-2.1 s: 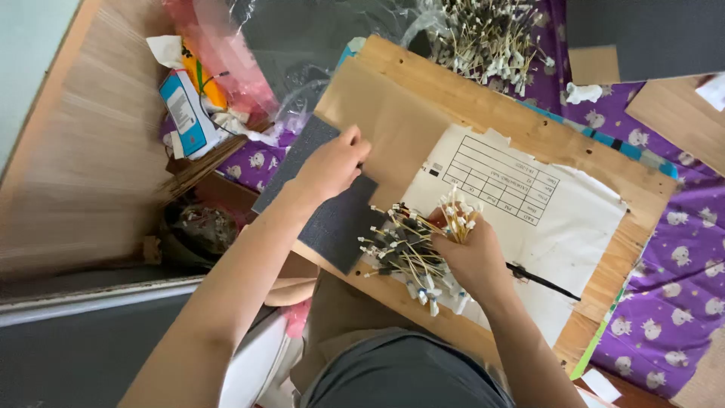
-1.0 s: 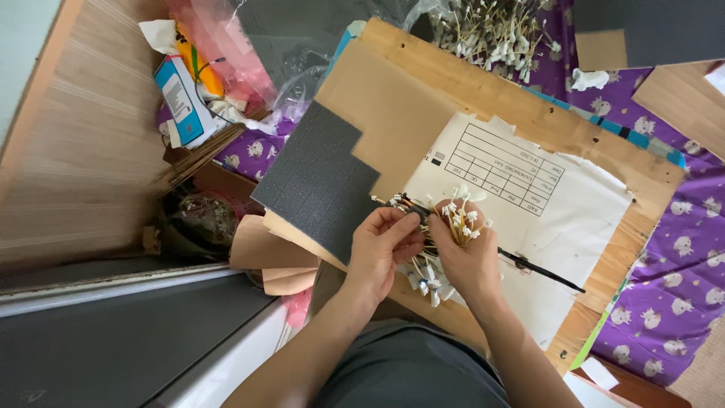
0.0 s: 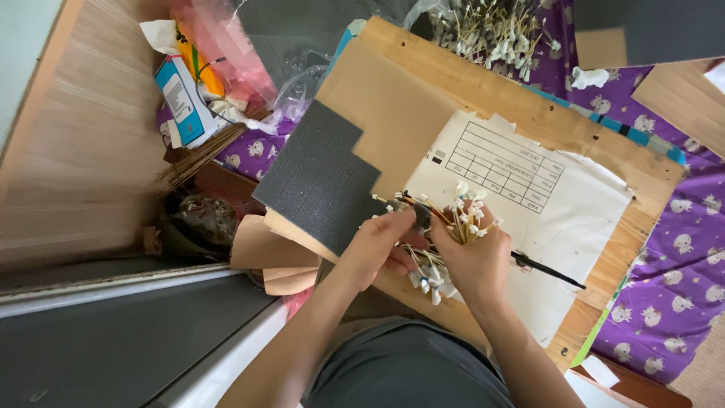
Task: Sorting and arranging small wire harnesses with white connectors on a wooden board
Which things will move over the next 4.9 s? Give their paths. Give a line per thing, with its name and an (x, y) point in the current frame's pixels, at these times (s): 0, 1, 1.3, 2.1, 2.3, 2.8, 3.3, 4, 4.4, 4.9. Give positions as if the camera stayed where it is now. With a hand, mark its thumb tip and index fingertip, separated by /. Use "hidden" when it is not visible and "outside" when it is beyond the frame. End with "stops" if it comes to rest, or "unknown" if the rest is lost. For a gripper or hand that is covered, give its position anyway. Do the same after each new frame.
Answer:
bunch of yellow wire harnesses with white connectors: (467, 220) (481, 226) (499, 229) (503, 229) (504, 229) (504, 227) (519, 236) (493, 224) (448, 213) (373, 205)
small dark gray foam piece: (420, 216) (414, 209) (429, 213) (427, 230) (426, 221) hidden hidden hidden hidden hidden
left hand: (412, 214)/(420, 219) (410, 222)/(401, 239) (437, 259)/(428, 247) (431, 248)/(430, 206) (423, 222)/(424, 187) (432, 240)/(429, 195) (430, 238)/(440, 231) (430, 213)/(427, 203) (390, 188)/(390, 182) (311, 191)/(312, 190)
right hand: (434, 224)/(449, 216) (436, 216)/(441, 218) (456, 214)/(464, 213) (456, 218)/(472, 216) (452, 221)/(471, 219) (453, 215)/(465, 216) (488, 212)/(477, 208) (442, 221)/(448, 213) (421, 214)/(431, 207) (346, 215)/(349, 201)

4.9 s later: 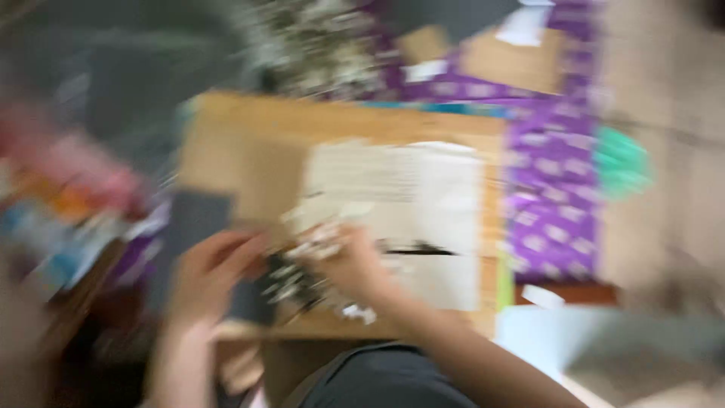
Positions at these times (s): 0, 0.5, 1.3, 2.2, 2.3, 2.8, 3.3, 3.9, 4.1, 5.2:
bunch of yellow wire harnesses with white connectors: (323, 241) (244, 260) (384, 233) (391, 237) (386, 238) (400, 228) (407, 235) (412, 246) (413, 239) (385, 230)
small dark gray foam piece: hidden hidden (282, 175) (351, 242) (352, 243) (353, 250) (355, 258) (355, 251) (358, 255) hidden
left hand: (261, 242)/(263, 239) (180, 264)/(191, 266) (290, 193)/(274, 180) (361, 240)/(356, 243) (358, 242)/(348, 242) (317, 223)/(368, 244) (347, 250)/(359, 242) (335, 245)/(347, 219) (365, 279)/(352, 221) (334, 221)/(337, 222)
right hand: (298, 257)/(300, 242) (256, 280)/(250, 272) (370, 252)/(368, 232) (372, 250)/(371, 231) (370, 254)/(371, 235) (366, 236)/(369, 239) (370, 244)/(374, 245) (373, 256)/(377, 257) (380, 254)/(384, 262) (365, 239)/(367, 229)

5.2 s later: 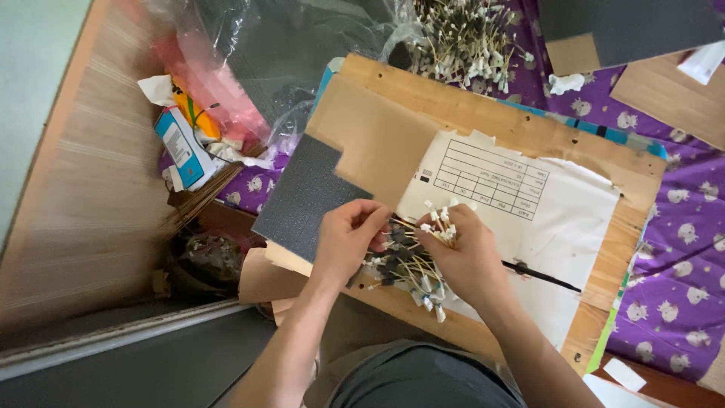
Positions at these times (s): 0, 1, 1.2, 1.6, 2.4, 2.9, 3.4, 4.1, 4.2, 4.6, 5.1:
bunch of yellow wire harnesses with white connectors: (439, 227) (451, 232) (452, 233) (450, 236) (472, 247) (465, 245) (501, 243) (432, 236) (433, 238) (441, 239) (446, 237)
small dark gray foam piece: (331, 158) (393, 236) (405, 238) (412, 240) (410, 239) (415, 251) hidden hidden hidden hidden hidden
small dark gray foam piece: hidden (320, 154) (320, 154) (320, 154) (320, 154) (320, 154) (320, 154) (320, 154) (320, 155) (318, 161) (393, 237)
left hand: (387, 212)/(389, 213) (386, 238)/(380, 227) (405, 245)/(402, 241) (409, 233)/(407, 235) (422, 256)/(413, 218) (416, 269)/(408, 206) (415, 246)/(427, 238) (367, 191)/(360, 207) (328, 173)/(335, 148) (321, 171)/(311, 154) (391, 246)/(386, 241)
right hand: (418, 233)/(420, 223) (419, 241)/(423, 230) (424, 238)/(427, 225) (420, 245)/(424, 229) (427, 246)/(428, 241) (436, 252)/(432, 253) (466, 233)/(449, 244) (430, 251)/(416, 227) (428, 248)/(414, 224) (430, 255)/(420, 224) (423, 253)/(415, 224)

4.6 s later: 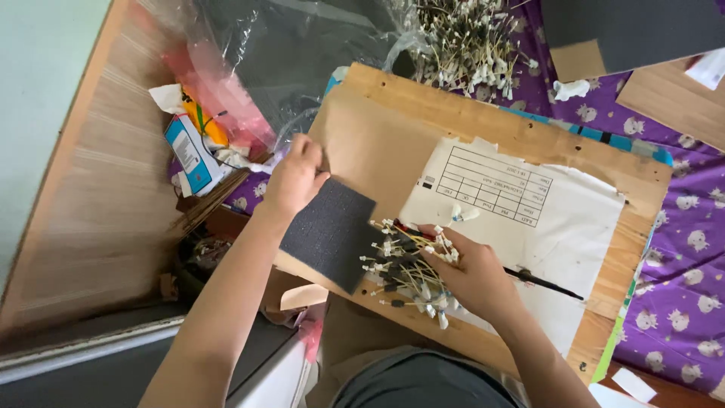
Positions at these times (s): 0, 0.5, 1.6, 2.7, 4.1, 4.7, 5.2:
bunch of yellow wire harnesses with white connectors: (442, 246) (447, 244) (460, 256) (467, 258) (441, 246) (441, 238) (441, 240)
small dark gray foam piece: (321, 168) (393, 244) (412, 251) (418, 264) hidden hidden hidden
left hand: (324, 177)/(314, 161) (392, 253)/(387, 247) (403, 237)/(427, 242) (428, 280)/(428, 237) (420, 230)/(424, 213) (387, 215)/(385, 207) (312, 177)/(327, 158)
right hand: (431, 262)/(421, 231) (423, 260)/(416, 230) (431, 258)/(429, 252) (436, 262)/(430, 260) (413, 258)/(407, 255) (416, 240)/(416, 235) (421, 247)/(427, 235)

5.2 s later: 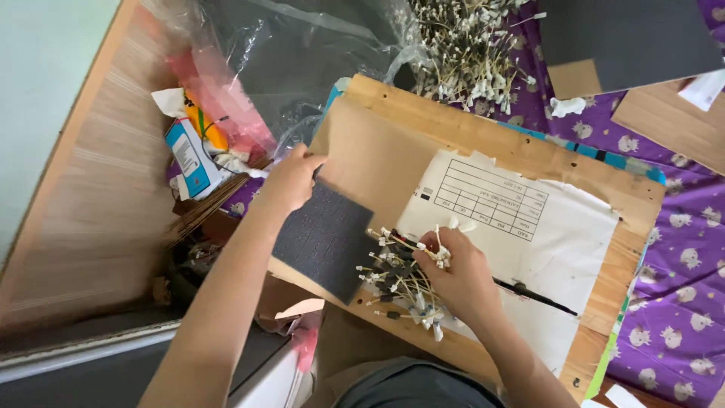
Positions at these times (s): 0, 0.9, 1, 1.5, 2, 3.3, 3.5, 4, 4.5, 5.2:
bunch of yellow wire harnesses with white connectors: (437, 252) (446, 253) (447, 255) (446, 252) (443, 257) (466, 284) (467, 289) (463, 274) (537, 250) (477, 258)
small dark gray foam piece: (316, 170) (403, 253) (406, 255) (405, 256) (410, 262) (412, 276) (410, 269) hidden hidden hidden
left hand: (311, 185)/(326, 166) (402, 258)/(398, 257) (405, 260)/(401, 258) (407, 261)/(401, 265) (412, 251)/(404, 253) (415, 286)/(411, 254) (397, 262)/(405, 245) (423, 290)/(423, 246) (446, 294)/(439, 270) (413, 259)/(416, 259)
right hand: (417, 258)/(424, 246) (420, 260)/(420, 246) (421, 258)/(422, 246) (424, 257)/(423, 246) (425, 262)/(424, 244) (433, 279)/(427, 270) (434, 282)/(428, 273) (427, 275)/(427, 274) (506, 225)/(480, 215) (456, 251)/(436, 239)

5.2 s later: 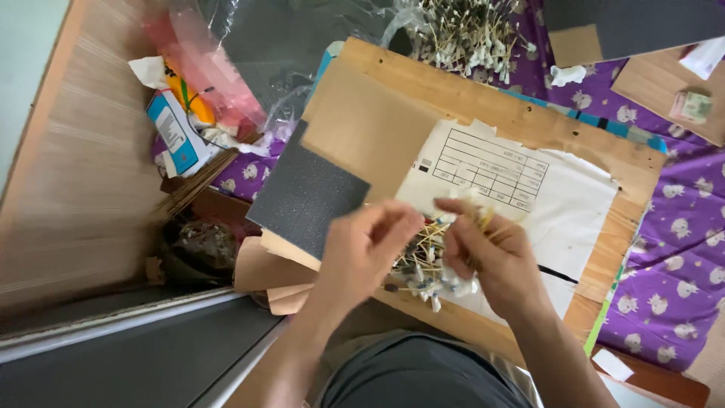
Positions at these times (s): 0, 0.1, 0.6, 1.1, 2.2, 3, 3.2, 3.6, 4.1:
bunch of yellow wire harnesses with white connectors: (481, 227) (462, 226) (439, 210) (434, 211) (438, 212) (440, 215) (446, 212) stops
brown backing sheet with dark gray foam: (341, 171) (341, 171) (341, 171) (341, 171) (341, 171) (339, 159) stops
small dark gray foam piece: (298, 130) (298, 130) (298, 130) (295, 136) (298, 128) (333, 161) (346, 175) (374, 201) (394, 209)
left hand: (418, 227)/(420, 228) (433, 214)/(425, 202) (373, 199)/(378, 202) (307, 145)/(292, 132) (305, 131)/(292, 121) (278, 132)/(280, 133) (274, 117)/(267, 118) (389, 240)/(377, 195) (407, 228)/(380, 187)
right hand: (460, 219)/(439, 208) (439, 232)/(428, 238) (408, 216)/(409, 211) (410, 224)/(414, 213) (418, 227)/(419, 219) (418, 227)/(420, 216) stops

